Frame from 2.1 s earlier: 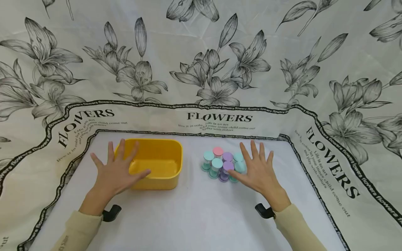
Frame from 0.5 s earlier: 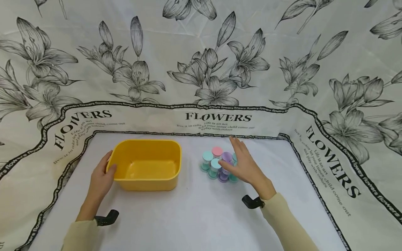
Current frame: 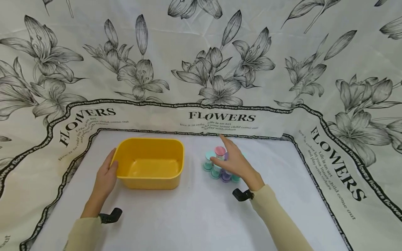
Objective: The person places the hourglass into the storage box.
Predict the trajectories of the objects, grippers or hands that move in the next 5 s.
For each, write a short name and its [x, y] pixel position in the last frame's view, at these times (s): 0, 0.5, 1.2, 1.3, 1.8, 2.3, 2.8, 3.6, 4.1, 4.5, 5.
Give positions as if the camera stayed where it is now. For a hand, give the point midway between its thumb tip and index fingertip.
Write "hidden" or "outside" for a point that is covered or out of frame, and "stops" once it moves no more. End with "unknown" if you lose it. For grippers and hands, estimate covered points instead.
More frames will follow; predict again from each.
teal hourglass: [209, 161] [209, 161] [209, 161] [209, 161] [205, 161] [202, 150] [193, 136] [160, 135] [148, 144] [140, 150] [136, 154]
right hand: [222, 145] [216, 149] [214, 155] [213, 156] [209, 155] [206, 146] [195, 130] [160, 128] [149, 138] [142, 145] [138, 150]

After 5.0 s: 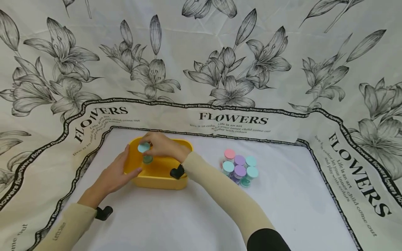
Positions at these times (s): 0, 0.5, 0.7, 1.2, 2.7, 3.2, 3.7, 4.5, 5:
right hand: [147, 149] [144, 155] [145, 154] [146, 153] [144, 141] [162, 127] [201, 131] [236, 145] [238, 151]

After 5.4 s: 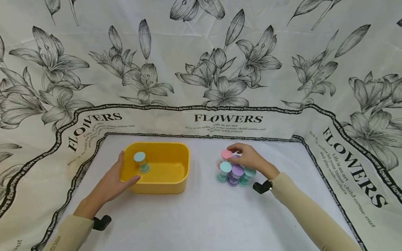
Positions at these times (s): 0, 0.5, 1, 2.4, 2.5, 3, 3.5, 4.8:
pink hourglass: [225, 158] [225, 158] [225, 157] [198, 135] [196, 133] [177, 129] [158, 139] [149, 156]
right hand: [233, 154] [232, 154] [232, 153] [204, 129] [202, 127] [183, 123] [162, 133] [153, 152]

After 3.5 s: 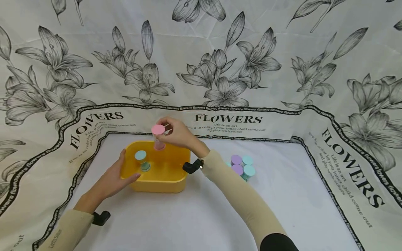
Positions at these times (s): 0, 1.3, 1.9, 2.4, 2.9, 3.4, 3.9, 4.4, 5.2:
pink hourglass: [159, 137] [150, 155] [151, 158] [152, 159] stops
right hand: [163, 132] [154, 150] [155, 152] [156, 153] [157, 157] [158, 158] [157, 155] [159, 146] [214, 146]

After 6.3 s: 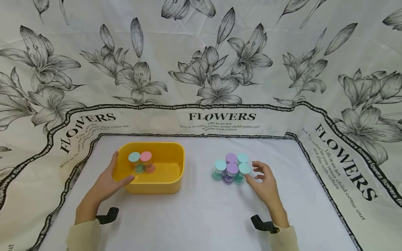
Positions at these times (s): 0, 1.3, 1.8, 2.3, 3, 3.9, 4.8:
teal hourglass: [242, 174] [241, 174] [241, 174] [242, 174] [242, 175] [252, 155] [212, 146]
right hand: [255, 168] [250, 170] [249, 169] [249, 168] [251, 169] [261, 149] [219, 139]

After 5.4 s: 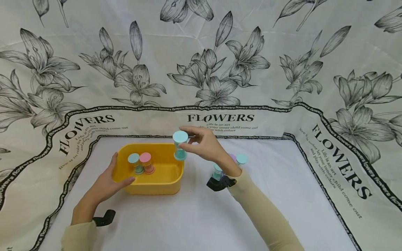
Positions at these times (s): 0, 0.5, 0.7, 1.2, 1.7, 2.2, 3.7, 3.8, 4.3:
teal hourglass: [180, 146] [164, 144] [158, 146] [154, 155] [155, 161] [157, 164] stops
right hand: [187, 136] [167, 136] [161, 138] [157, 150] [159, 158] [161, 161] stops

